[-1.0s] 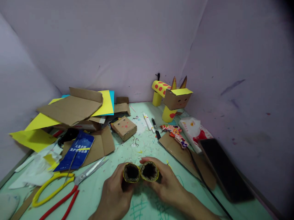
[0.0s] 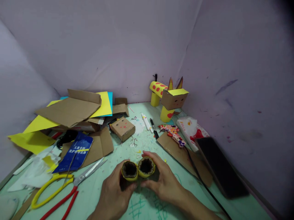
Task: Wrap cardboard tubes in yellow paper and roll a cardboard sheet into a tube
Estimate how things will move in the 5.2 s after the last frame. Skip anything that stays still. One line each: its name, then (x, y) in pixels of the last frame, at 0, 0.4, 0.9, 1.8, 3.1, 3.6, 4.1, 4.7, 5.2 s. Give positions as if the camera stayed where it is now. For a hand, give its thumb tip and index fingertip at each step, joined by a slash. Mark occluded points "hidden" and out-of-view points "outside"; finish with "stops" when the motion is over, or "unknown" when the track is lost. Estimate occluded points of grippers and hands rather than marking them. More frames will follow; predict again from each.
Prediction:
yellow paper-wrapped tube: (130, 172) (133, 176) (134, 180) (133, 181) (140, 145) (140, 145) (140, 145) (140, 150) (140, 152)
yellow paper-wrapped tube: (146, 167) (146, 171) (148, 175) (146, 174) (151, 147) (149, 156) (152, 157) (152, 152) (152, 152)
left hand: (133, 178)/(130, 164) (140, 187)/(135, 180) (141, 186)/(139, 177) (140, 192)/(138, 184) (122, 177)/(115, 156) (118, 170)/(113, 157) (135, 152)/(128, 143) (141, 158)/(135, 147) (140, 156)/(134, 148)
right hand: (142, 183)/(142, 154) (142, 182)/(139, 163) (144, 176)/(138, 163) (145, 191)/(137, 167) (140, 144)/(144, 142) (164, 150)/(164, 146) (151, 163)/(160, 143) (155, 169)/(154, 147) (155, 168)/(154, 150)

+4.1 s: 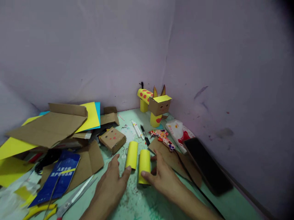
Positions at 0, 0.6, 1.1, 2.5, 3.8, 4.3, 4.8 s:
yellow paper-wrapped tube: (132, 155) (132, 161) (133, 162) (128, 168) (130, 170) (130, 170) (126, 143)
yellow paper-wrapped tube: (145, 167) (144, 162) (144, 162) (140, 164) (142, 167) (142, 167) (135, 143)
left hand: (127, 164)/(119, 155) (133, 170)/(127, 159) (132, 168)/(126, 160) (129, 176)/(126, 167) (97, 166)/(97, 173) (117, 176)/(115, 179) (115, 181)/(120, 178)
right hand: (144, 174)/(151, 150) (148, 179)/(145, 156) (148, 179)/(146, 159) (146, 180)/(147, 174) (163, 161)/(164, 152) (112, 139)/(113, 131) unknown

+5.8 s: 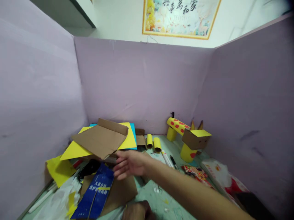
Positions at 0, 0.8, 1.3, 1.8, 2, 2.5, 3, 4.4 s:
creased brown cardboard sheet: (102, 138) (110, 155) outside outside outside outside outside outside
right hand: (119, 149)/(118, 160) (165, 209)/(158, 219) outside outside outside unknown

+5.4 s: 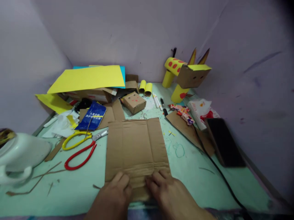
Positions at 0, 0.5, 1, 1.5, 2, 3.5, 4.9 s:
creased brown cardboard sheet: (136, 156) (137, 161) (135, 153) (134, 159) (136, 155) (139, 158) (127, 125)
left hand: (119, 198)/(129, 202) (113, 207)/(122, 196) (114, 186)/(116, 194) unknown
right hand: (152, 190)/(147, 187) (163, 200)/(153, 190) (166, 179)/(163, 186) (153, 195)/(150, 195) (152, 190)/(149, 196) (164, 194)/(152, 178) (140, 87)/(140, 79)

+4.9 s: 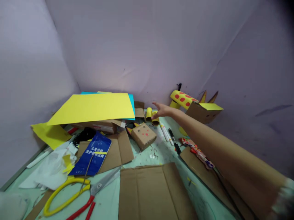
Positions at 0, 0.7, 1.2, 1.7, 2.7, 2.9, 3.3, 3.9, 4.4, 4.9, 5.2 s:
yellow paper-wrapped tube: (149, 114) (146, 76) (84, 93) stops
creased brown cardboard sheet: (154, 197) (154, 197) (154, 197) outside outside (159, 218) (159, 213) (160, 214) (163, 217) (159, 215) (157, 213)
right hand: (149, 117)/(149, 107) (134, 82)/(151, 63) (151, 99)/(150, 84) outside outside outside outside/(196, 209) outside outside outside outside

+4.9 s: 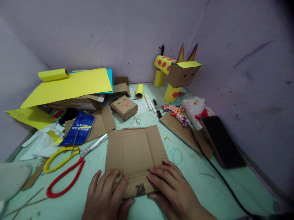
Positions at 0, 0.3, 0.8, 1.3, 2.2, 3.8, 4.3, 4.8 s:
creased brown cardboard sheet: (135, 161) (134, 161) (136, 157) (134, 154) (134, 151) (136, 157) stops
right hand: (151, 193)/(147, 177) (152, 193)/(148, 177) (169, 189)/(163, 168) (166, 174)/(161, 166) (163, 157)/(161, 145) (160, 170)/(159, 151) (161, 171)/(159, 154) (162, 171)/(161, 157)

